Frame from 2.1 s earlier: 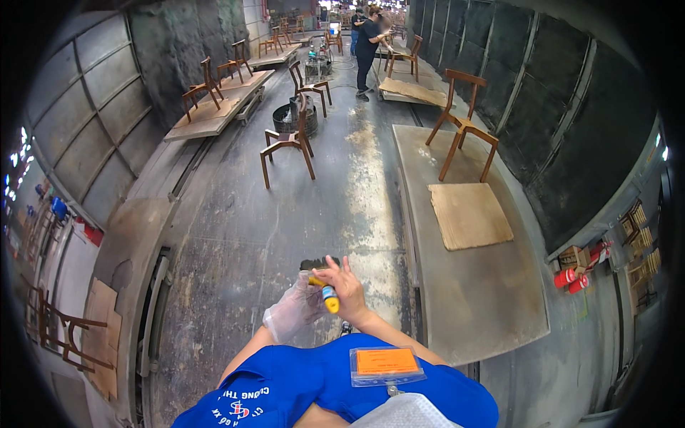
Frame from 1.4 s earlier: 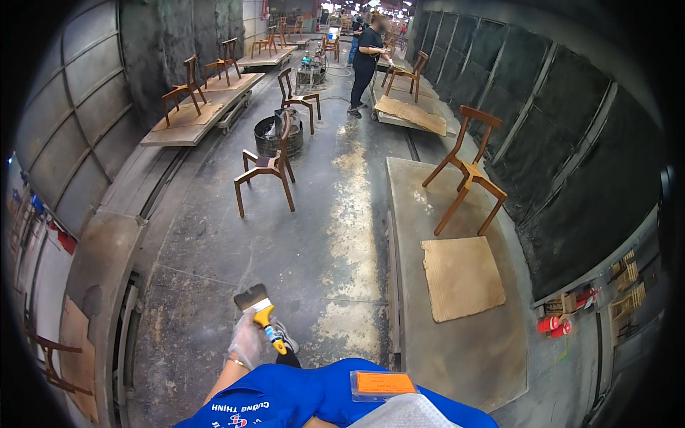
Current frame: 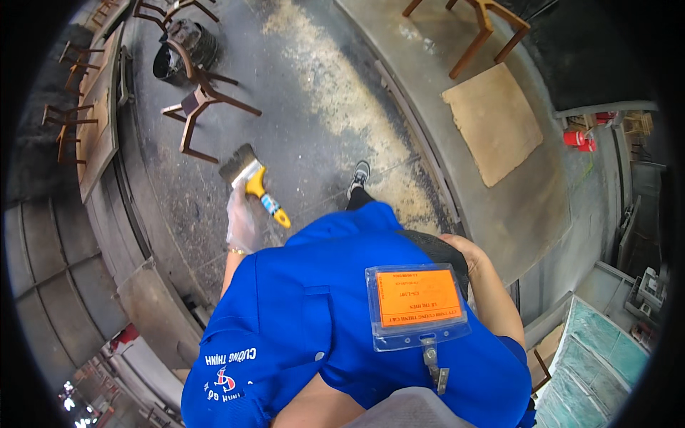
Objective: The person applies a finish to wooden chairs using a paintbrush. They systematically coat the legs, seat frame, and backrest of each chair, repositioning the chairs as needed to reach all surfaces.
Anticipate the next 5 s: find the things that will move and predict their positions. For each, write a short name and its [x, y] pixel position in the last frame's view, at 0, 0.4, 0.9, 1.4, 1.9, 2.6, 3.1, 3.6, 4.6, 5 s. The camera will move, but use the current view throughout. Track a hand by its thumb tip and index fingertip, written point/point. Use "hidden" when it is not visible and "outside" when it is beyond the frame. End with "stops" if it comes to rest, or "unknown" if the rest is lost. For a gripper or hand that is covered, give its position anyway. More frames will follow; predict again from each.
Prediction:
yellow-handled paintbrush: [255, 183] [263, 123] [281, 70] [299, 19] [359, 8] outside outside outside [518, 105] [471, 139]
left hand: [241, 181]/[253, 173] [248, 118]/[259, 115] [271, 63]/[280, 64] [293, 10]/[302, 14] outside/[364, 5] outside outside outside outside [470, 13]/[468, 21]
right hand: [430, 243]/[418, 244] [439, 188]/[426, 188] [410, 144]/[402, 147] [385, 141]/[389, 145] [388, 119]/[392, 124] [460, 102]/[443, 114] [454, 98]/[447, 107] [449, 19]/[449, 7] [528, 111]/[528, 109] [478, 143]/[481, 151]

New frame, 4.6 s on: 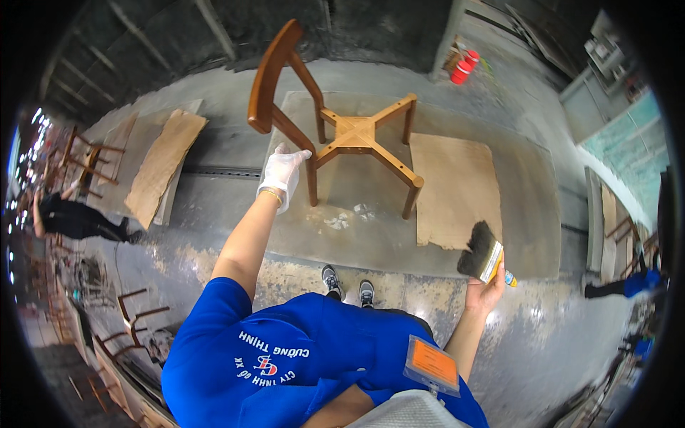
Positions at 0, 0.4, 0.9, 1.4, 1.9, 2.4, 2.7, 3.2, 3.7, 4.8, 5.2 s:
yellow-handled paintbrush: [492, 262] [480, 330] [437, 403] [498, 351] [531, 369] [543, 327] [528, 318] [534, 306] [560, 216] [559, 95] [566, 95]
wooden chair frame: [351, 132] [351, 132] [353, 132] [418, 147] [483, 165] [495, 164] [495, 164] [501, 169] stops
left hand: [307, 151]/[285, 144] [348, 156]/[353, 165] [330, 135]/[342, 131] [396, 133]/[408, 134] [472, 145]/[475, 150] [497, 187]/[486, 187] [477, 212]/[473, 208] [482, 194]/[464, 175] [367, 279]/[357, 280] [359, 303]/[350, 301] [356, 287]/[346, 284]
right hand: [505, 264]/[500, 248] [490, 339]/[492, 325] [445, 407]/[448, 400] [504, 357]/[505, 351] [537, 373]/[536, 368] [548, 336]/[546, 327] [535, 326]/[532, 317] [542, 313]/[539, 305] [569, 220]/[562, 209] [544, 93]/[545, 90] [554, 94]/[554, 89]

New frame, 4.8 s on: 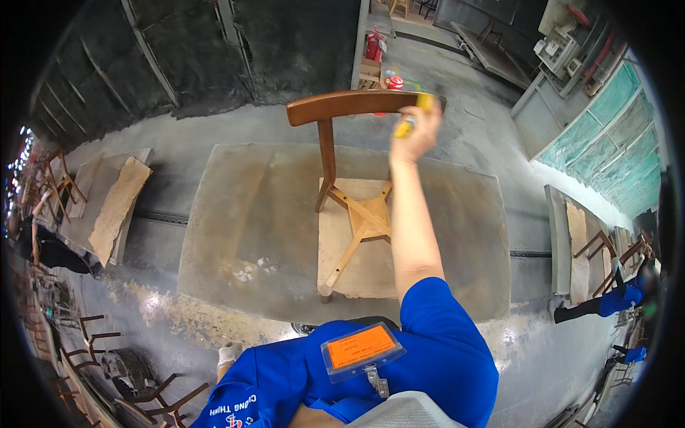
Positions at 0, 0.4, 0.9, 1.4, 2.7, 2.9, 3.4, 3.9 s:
yellow-handled paintbrush: [422, 109] [432, 106] [438, 114] [417, 109] [401, 115] [389, 134] [404, 188] [401, 181]
left hand: [244, 346]/[241, 344] [242, 332]/[238, 328] [240, 341]/[235, 338] [232, 309]/[228, 305] [256, 367]/[250, 363] [249, 362]/[243, 358] [243, 347]/[238, 343] [252, 351]/[246, 350]
right hand: [398, 114]/[395, 110] [413, 110]/[410, 104] [433, 117]/[430, 118] [413, 108]/[415, 107] [397, 125]/[393, 128] [388, 137]/[395, 141] [414, 175]/[418, 175] [402, 174]/[407, 175]

